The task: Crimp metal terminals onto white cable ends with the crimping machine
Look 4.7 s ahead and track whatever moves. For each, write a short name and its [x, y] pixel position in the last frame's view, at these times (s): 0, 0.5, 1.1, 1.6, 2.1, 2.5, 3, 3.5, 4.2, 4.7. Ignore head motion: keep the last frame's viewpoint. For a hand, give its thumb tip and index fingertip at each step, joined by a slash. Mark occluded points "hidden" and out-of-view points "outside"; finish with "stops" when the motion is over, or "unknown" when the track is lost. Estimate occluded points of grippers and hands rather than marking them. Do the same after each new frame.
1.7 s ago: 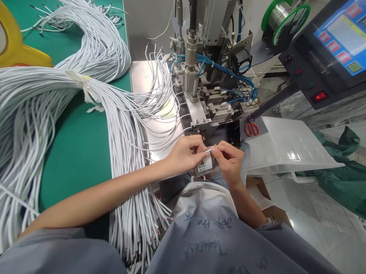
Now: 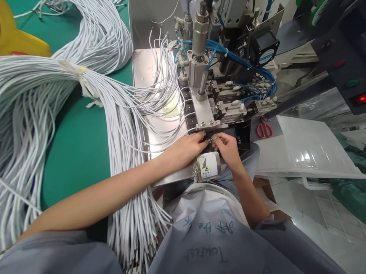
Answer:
white cable: [208, 140] [208, 141] [206, 141] [203, 142] [203, 143] [196, 134] [192, 131] stops
white cable: hidden hidden hidden hidden hidden hidden hidden hidden [228, 176] [223, 166]
left hand: [200, 147]/[204, 146] [200, 147]/[204, 146] [197, 149]/[200, 148] [188, 150]/[190, 153] [189, 150]/[190, 153] [184, 140]/[189, 139] [203, 164]/[198, 166] [228, 190]/[226, 177] [230, 179]/[224, 175] [218, 165]/[218, 170]
right hand: [212, 138]/[211, 141] [212, 139]/[212, 142] [210, 137]/[214, 145] [214, 143]/[207, 141] [210, 147]/[204, 142] [156, 208]/[157, 206] [143, 184]/[145, 183] [186, 179]/[187, 182] [229, 167]/[224, 166] [225, 158]/[219, 162]

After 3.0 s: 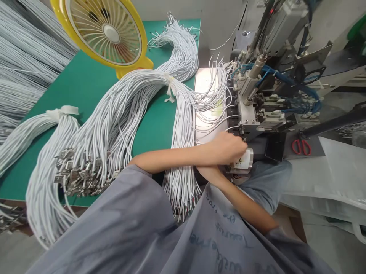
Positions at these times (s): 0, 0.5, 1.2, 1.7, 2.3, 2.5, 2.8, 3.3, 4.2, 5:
white cable: hidden hidden [263, 148] [259, 146] [255, 144] [246, 135] [246, 135] [245, 136] [233, 125] [234, 127]
bunch of loose white cable ends: [217, 89] [217, 89] [217, 89] [217, 89] [217, 89] [217, 89] [217, 89] [217, 89] [217, 89] [211, 78]
left hand: [239, 149]/[234, 151] [261, 166]/[259, 162] [266, 154]/[259, 156] [255, 149]/[254, 153] [250, 147]/[247, 150] [236, 138]/[235, 142] [232, 139]/[239, 138] [232, 138]/[241, 137] [225, 128]/[225, 130] [214, 82]/[212, 66]
right hand: [191, 154]/[191, 154] [225, 156]/[224, 159] [265, 148]/[261, 148] [262, 144]/[255, 148] [259, 142]/[253, 149] [253, 139]/[249, 139] [248, 135]/[246, 139] [247, 136]/[246, 139] [252, 142]/[247, 147] [234, 146]/[231, 150]

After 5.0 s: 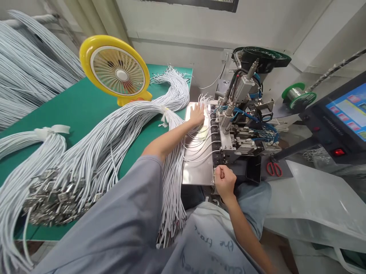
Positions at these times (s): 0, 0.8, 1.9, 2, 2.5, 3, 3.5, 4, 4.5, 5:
white cable: hidden hidden hidden hidden [186, 168] [233, 177] [236, 169] [235, 168] [233, 167] [231, 165]
bunch of loose white cable ends: [200, 111] [190, 112] [197, 115] stops
left hand: [202, 114]/[201, 103] [196, 120]/[195, 109] [242, 180]/[248, 180] [244, 190]/[251, 191] [249, 221]/[249, 221] [240, 180]/[238, 180] [237, 171]/[236, 174] [231, 170]/[233, 174] [228, 166]/[228, 170] [227, 164]/[226, 168]

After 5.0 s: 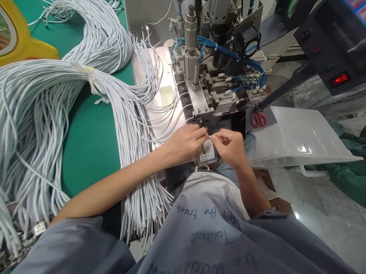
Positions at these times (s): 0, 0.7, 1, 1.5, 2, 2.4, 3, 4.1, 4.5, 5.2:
white cable: [208, 137] [206, 129] [205, 129] [205, 129] [200, 129] [194, 121] [193, 121] [189, 118] stops
white cable: hidden hidden hidden hidden hidden hidden [157, 179] [215, 139] [214, 138] [207, 129]
left hand: [202, 138]/[203, 141] [197, 132]/[200, 132] [193, 135]/[203, 129] [196, 133]/[201, 131] [186, 134]/[187, 140] [183, 127]/[185, 129] [184, 128]/[183, 134] [213, 142]/[212, 149] [212, 141]/[213, 145] [198, 133]/[200, 135]
right hand: [212, 137]/[213, 147] [210, 127]/[208, 129] [208, 127]/[208, 130] [206, 125]/[208, 129] [214, 123]/[215, 131] [164, 183]/[164, 188] [154, 180]/[158, 188] [219, 139]/[215, 143] [216, 137]/[212, 141] [212, 128]/[209, 130]

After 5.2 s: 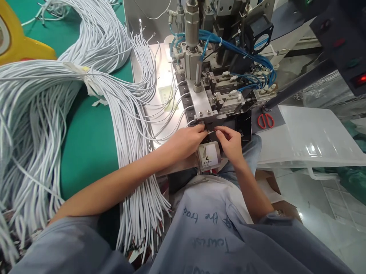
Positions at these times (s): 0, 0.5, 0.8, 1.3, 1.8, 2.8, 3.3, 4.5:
white cable: [210, 132] [208, 132] [208, 131] [208, 132] [208, 132] [208, 132] [198, 130] [191, 122]
left hand: [201, 137]/[203, 139] [199, 136]/[206, 133] [198, 137]/[206, 132] [198, 137]/[204, 133] [198, 137]/[204, 134] [198, 137]/[205, 133] [187, 136]/[189, 139] [214, 145]/[216, 149]
right hand: [216, 132]/[212, 134] [212, 131]/[212, 136] [212, 131]/[212, 136] [211, 131]/[212, 136] [211, 129]/[212, 135] [210, 128]/[212, 134] [225, 131]/[221, 138] [226, 142]/[220, 140]

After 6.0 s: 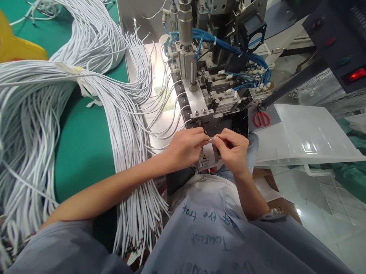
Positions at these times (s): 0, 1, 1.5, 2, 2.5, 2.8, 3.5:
white cable: [210, 139] [205, 130] [205, 130] [198, 133] [189, 125] stops
white cable: hidden hidden hidden hidden [159, 190] [175, 176] [212, 136]
left hand: [205, 140]/[207, 144] [195, 135]/[204, 131] [196, 136]/[203, 132] [185, 138]/[187, 144] [182, 129]/[186, 130] [199, 139]/[197, 143] [209, 138]/[210, 143]
right hand: [213, 138]/[212, 146] [209, 130]/[208, 134] [207, 128]/[209, 133] [218, 125]/[219, 133] [156, 194]/[154, 197] [178, 179]/[174, 183] [212, 136]/[212, 139]

